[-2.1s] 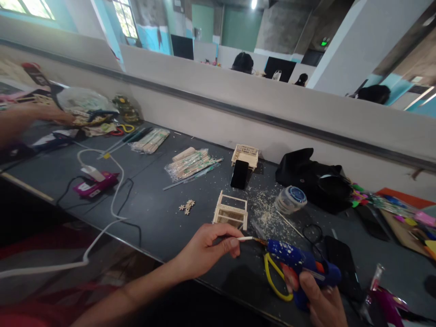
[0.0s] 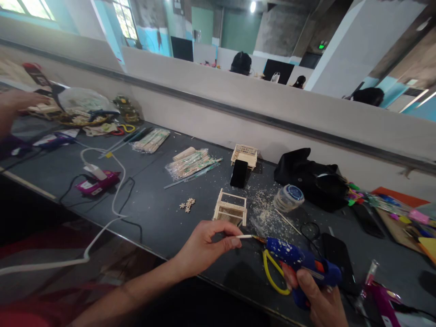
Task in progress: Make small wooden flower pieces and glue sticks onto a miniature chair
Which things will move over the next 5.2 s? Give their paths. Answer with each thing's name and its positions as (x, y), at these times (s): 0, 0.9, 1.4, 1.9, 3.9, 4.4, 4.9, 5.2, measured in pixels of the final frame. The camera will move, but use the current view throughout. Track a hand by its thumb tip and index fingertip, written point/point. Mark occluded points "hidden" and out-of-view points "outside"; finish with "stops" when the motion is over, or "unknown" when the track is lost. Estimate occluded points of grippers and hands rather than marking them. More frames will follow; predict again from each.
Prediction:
blue hot glue gun: (300, 260) (292, 259) (288, 258) (293, 237) (272, 214) (273, 217) (275, 225) (275, 226)
short wooden stick: (240, 237) (229, 215) (228, 212) (284, 278) (263, 243) (262, 245) (262, 258) (263, 261)
long translucent glue stick: hidden hidden hidden hidden hidden (333, 303) (377, 298) (371, 300)
left hand: (242, 239)/(241, 241) (235, 214)/(229, 219) (231, 209)/(228, 217) (294, 284)/(285, 281) (267, 244)/(262, 243) (265, 246)/(261, 246) (267, 263)/(260, 261) (269, 267)/(261, 265)
right hand: (293, 266)/(291, 285) (277, 266)/(274, 256) (273, 260)/(270, 255) (299, 246)/(273, 236) unknown

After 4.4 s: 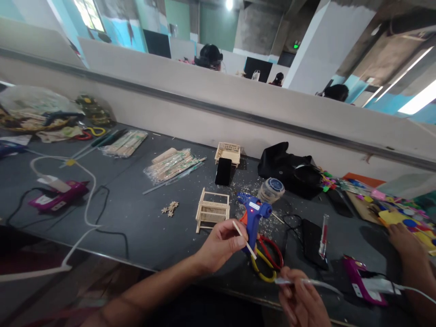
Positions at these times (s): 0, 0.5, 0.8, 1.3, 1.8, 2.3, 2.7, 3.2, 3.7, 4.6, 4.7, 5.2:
blue hot glue gun: (254, 211) (256, 219) (256, 219) (255, 227) (258, 240) (259, 248) (257, 242) (265, 237) (295, 240) (282, 243) stops
short wooden stick: (245, 240) (245, 253) (246, 255) (247, 266) (247, 282) (247, 291) (247, 286) (253, 274) (223, 216) (221, 212) stops
long translucent glue stick: (312, 282) (343, 272) (338, 274) (325, 280) (327, 291) (329, 302) (326, 295) (327, 283) (351, 272) (331, 272) stops
left hand: (247, 240)/(244, 241) (249, 256)/(244, 256) (251, 260)/(245, 260) (254, 275)/(247, 273) (252, 293)/(246, 292) (254, 305)/(253, 306) (253, 300)/(249, 300) (258, 285)/(257, 283) (226, 215)/(225, 218) (224, 210)/(224, 211) stops
right hand: (293, 278)/(283, 279) (303, 246)/(305, 248) (302, 249)/(307, 251) (301, 255)/(305, 260) unknown

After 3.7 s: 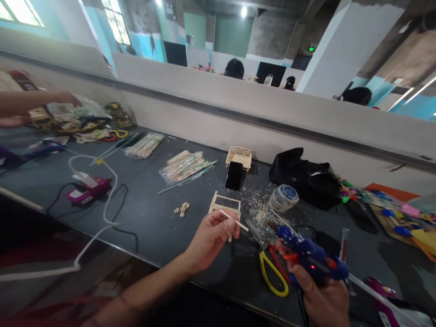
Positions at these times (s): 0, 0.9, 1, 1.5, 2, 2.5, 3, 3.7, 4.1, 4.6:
blue hot glue gun: (310, 253) (296, 255) (296, 255) (295, 254) (293, 254) (300, 249) (294, 250) (290, 251) (290, 250) (290, 247)
short wooden stick: (234, 221) (232, 216) (232, 216) (233, 216) (233, 216) (231, 215) (235, 212) stops
long translucent glue stick: (378, 297) (354, 295) (355, 295) (354, 293) (353, 293) (361, 290) (356, 298) (354, 300) (353, 297) (351, 290)
left hand: (237, 220)/(236, 223) (235, 215)/(236, 216) (236, 215)/(236, 216) (236, 214)/(235, 216) (236, 215)/(236, 217) (237, 214)/(234, 218) (232, 210)/(242, 207) (231, 211)/(245, 210) stops
right hand: (290, 263)/(288, 258) (286, 265)/(275, 267) (286, 264)/(275, 266) (284, 263)/(273, 256) (284, 263)/(273, 267) (290, 254)/(277, 254) (282, 258)/(269, 257) (279, 260)/(268, 258) (278, 259)/(270, 257) (278, 256)/(273, 250)

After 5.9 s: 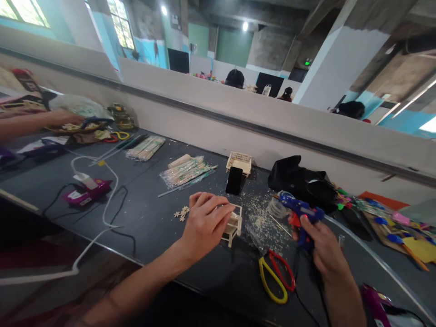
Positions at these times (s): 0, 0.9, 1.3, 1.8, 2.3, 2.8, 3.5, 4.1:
blue hot glue gun: (303, 213) (290, 195) stops
short wooden stick: (228, 211) (224, 196) (225, 196) (225, 197) (227, 202) (227, 203) stops
long translucent glue stick: (368, 253) (334, 228) (326, 220) (317, 212) stops
unfinished miniature wooden chair: (232, 224) (232, 224) (232, 224) (232, 224) (232, 224) (219, 205) stops
left hand: (228, 209)/(236, 210) (229, 197)/(228, 198) (230, 198)/(226, 197) (230, 196)/(224, 199) (216, 195)/(216, 189) (220, 198)/(227, 196) (218, 205)/(227, 200) (218, 206)/(226, 200)
right hand: (295, 217)/(290, 221) (287, 198)/(291, 204) (286, 198)/(287, 198) (233, 201)/(231, 197) (240, 201)/(238, 205) (237, 207)/(232, 207) (235, 211)/(231, 213) (234, 211)/(230, 213)

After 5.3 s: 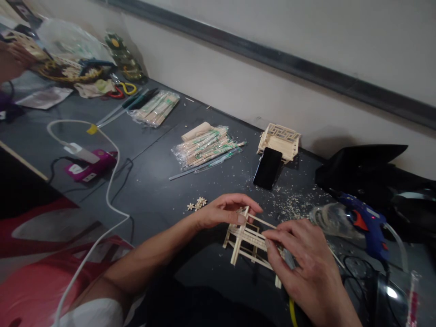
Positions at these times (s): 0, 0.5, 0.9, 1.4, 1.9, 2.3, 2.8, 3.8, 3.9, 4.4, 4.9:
left hand: (247, 222)/(260, 211) (248, 223)/(260, 211) (248, 223)/(261, 211) (248, 225)/(262, 212) (247, 226)/(261, 212) (249, 225)/(261, 211) (265, 219)/(273, 210) (264, 239)/(277, 223) (264, 241)/(277, 224) (264, 245)/(279, 224) (261, 244)/(283, 218)
right hand: (272, 238)/(262, 239) (271, 236)/(262, 240) (272, 237)/(262, 240) (270, 237)/(262, 242) (269, 237)/(261, 242) (269, 236)/(260, 240) (268, 235)/(260, 239) (269, 237)/(261, 234) (274, 238)/(266, 233) (304, 233)/(296, 228) (283, 232)/(272, 224)

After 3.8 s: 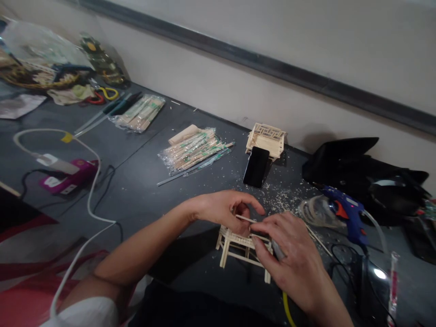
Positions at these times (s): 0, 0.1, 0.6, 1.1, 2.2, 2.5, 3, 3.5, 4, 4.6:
left hand: (252, 237)/(265, 219) (252, 238)/(265, 221) (252, 242)/(267, 221) (249, 241)/(270, 214) (250, 239)/(270, 215) (250, 240)/(269, 216) (251, 240)/(269, 217) (253, 241)/(268, 219) (261, 226)/(266, 215) (255, 202)/(256, 210)
right hand: (257, 234)/(249, 231) (262, 234)/(255, 231) (289, 227)/(282, 223) (270, 228)/(260, 221) (270, 227)/(258, 221) (270, 227)/(258, 222) (270, 227)/(258, 222) (269, 226)/(258, 222) (268, 225)/(258, 220) (256, 227)/(250, 212)

